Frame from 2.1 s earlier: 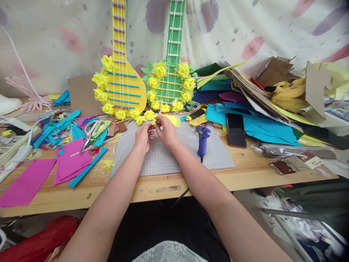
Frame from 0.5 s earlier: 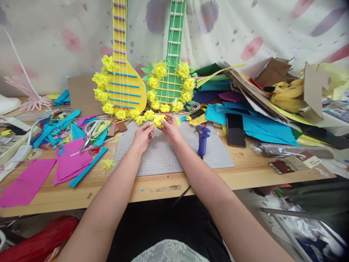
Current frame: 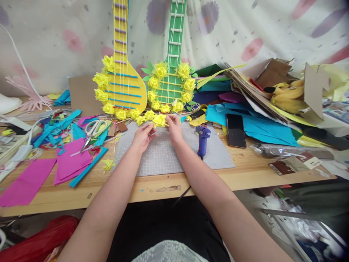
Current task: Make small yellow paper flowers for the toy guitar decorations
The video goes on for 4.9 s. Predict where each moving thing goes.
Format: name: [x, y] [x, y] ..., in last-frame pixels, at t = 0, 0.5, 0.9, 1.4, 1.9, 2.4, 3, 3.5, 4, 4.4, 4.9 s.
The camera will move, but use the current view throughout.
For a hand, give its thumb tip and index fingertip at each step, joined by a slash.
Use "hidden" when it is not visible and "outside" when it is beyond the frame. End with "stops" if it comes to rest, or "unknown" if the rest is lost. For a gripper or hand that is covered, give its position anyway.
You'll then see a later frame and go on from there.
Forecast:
yellow paper flower: [160, 121] [148, 117] [151, 115] [150, 114] [147, 115] [145, 117] [148, 117] [146, 117] stops
thin wooden stick: [165, 125] [148, 125] [154, 123] [152, 125] [151, 126] [151, 127] [152, 126] [150, 126] [151, 126] [148, 126] [149, 128]
left hand: [154, 124]/[152, 124] [147, 123]/[146, 122] [150, 126]/[149, 122] [148, 122]/[147, 122] [144, 122]/[145, 123] [144, 120]/[144, 123] [148, 123]/[145, 123] [146, 121]/[144, 122] [146, 121]/[144, 123] [145, 122]/[145, 123] [144, 124]/[146, 123]
right hand: [168, 116]/[169, 117] [152, 126]/[152, 127] [157, 123]/[158, 126] [154, 125]/[156, 129] [152, 127]/[154, 126] [153, 125]/[153, 130] [156, 125]/[156, 130] [152, 128]/[155, 130] [154, 128]/[155, 134] [151, 130]/[151, 136] [151, 130]/[151, 136]

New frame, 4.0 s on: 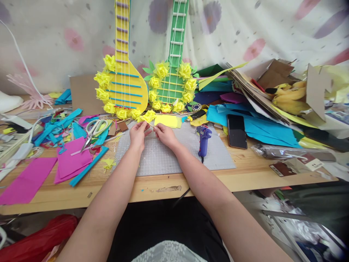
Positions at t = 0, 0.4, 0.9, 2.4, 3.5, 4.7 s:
left hand: [147, 121]/[145, 123] [146, 121]/[146, 123] [145, 123]/[147, 123] [146, 123]/[148, 124] [145, 121]/[148, 123] [144, 121]/[137, 121]

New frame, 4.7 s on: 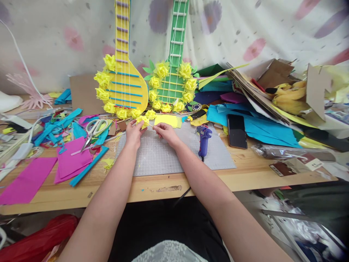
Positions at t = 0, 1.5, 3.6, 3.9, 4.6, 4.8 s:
yellow paper flower: [145, 122] [142, 124] [147, 130] stops
thin wooden stick: [152, 126] [163, 122] [162, 123] [160, 121] [161, 126] [159, 126]
small yellow paper sheet: hidden hidden hidden [117, 118] [132, 125] [112, 119]
right hand: [153, 127]/[154, 130] [165, 124]/[166, 122] [163, 127]/[161, 124] [161, 124]/[160, 121] [163, 129]/[166, 123] [159, 131]/[160, 125]

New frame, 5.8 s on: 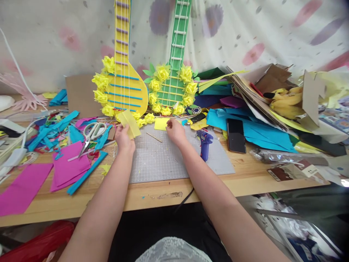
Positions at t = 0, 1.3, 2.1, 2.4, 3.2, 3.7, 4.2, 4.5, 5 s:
small yellow paper sheet: [130, 124] [136, 126] [135, 127] [136, 126] [141, 138] [136, 130] [144, 130] [146, 135] [146, 129]
thin stack of yellow paper rectangles: hidden [165, 125] [173, 121] [169, 130] [161, 145] stops
yellow paper rectangle: hidden hidden hidden hidden [165, 124] [165, 124] [164, 126] [152, 124] [146, 127]
left hand: [128, 124]/[126, 121] [132, 125]/[135, 119] [132, 125]/[135, 119] [136, 126]/[139, 120] [141, 133]/[147, 131] [134, 126]/[139, 123] [142, 128]/[146, 124] [141, 127]/[144, 123] [138, 124]/[145, 121]
right hand: [168, 128]/[167, 124] [177, 127]/[173, 124] [178, 128]/[175, 128] [173, 124]/[172, 126] [166, 139]/[165, 139] [168, 134]/[165, 132] [173, 134]/[170, 130] [155, 127]/[157, 128] [148, 133]/[153, 131]

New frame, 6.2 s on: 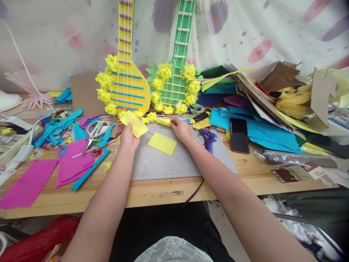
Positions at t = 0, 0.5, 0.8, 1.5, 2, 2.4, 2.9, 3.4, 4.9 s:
right hand: [171, 124]/[170, 123] [174, 123]/[172, 121] [174, 125]/[172, 121] [169, 127]/[168, 128] [169, 124]/[169, 125] [172, 124]/[171, 128] [170, 127]/[168, 124] [172, 130]/[165, 124] [167, 127]/[162, 122]

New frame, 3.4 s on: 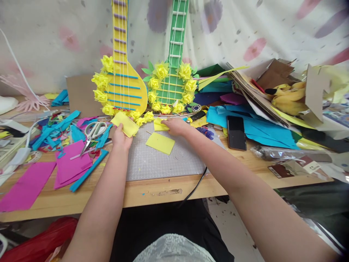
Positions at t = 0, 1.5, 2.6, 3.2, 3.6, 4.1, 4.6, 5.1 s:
small yellow paper sheet: [125, 124] [130, 125] [142, 127] [131, 125] [135, 126] [152, 128] [150, 127] [149, 129]
thin stack of yellow paper rectangles: [160, 143] [160, 143] [160, 143] [162, 135] [165, 120] stops
yellow paper rectangle: [125, 123] [130, 124] [142, 127] [131, 124] [135, 126] [152, 128] [150, 127] [149, 129]
yellow paper rectangle: [160, 125] [164, 119] [167, 118] [167, 118] hidden hidden hidden hidden
left hand: [121, 123]/[124, 116] [126, 123]/[128, 117] [140, 125]/[143, 121] [126, 123]/[129, 117] [130, 124]/[134, 119] [152, 128]/[153, 126] [149, 129]/[150, 125] [148, 129]/[147, 124]
right hand: [170, 129]/[162, 124] [165, 126]/[160, 122] [150, 124]/[152, 116] [162, 134]/[158, 122] [162, 113]/[159, 101] [151, 130]/[152, 125] [154, 132]/[153, 128] [153, 130]/[152, 128]

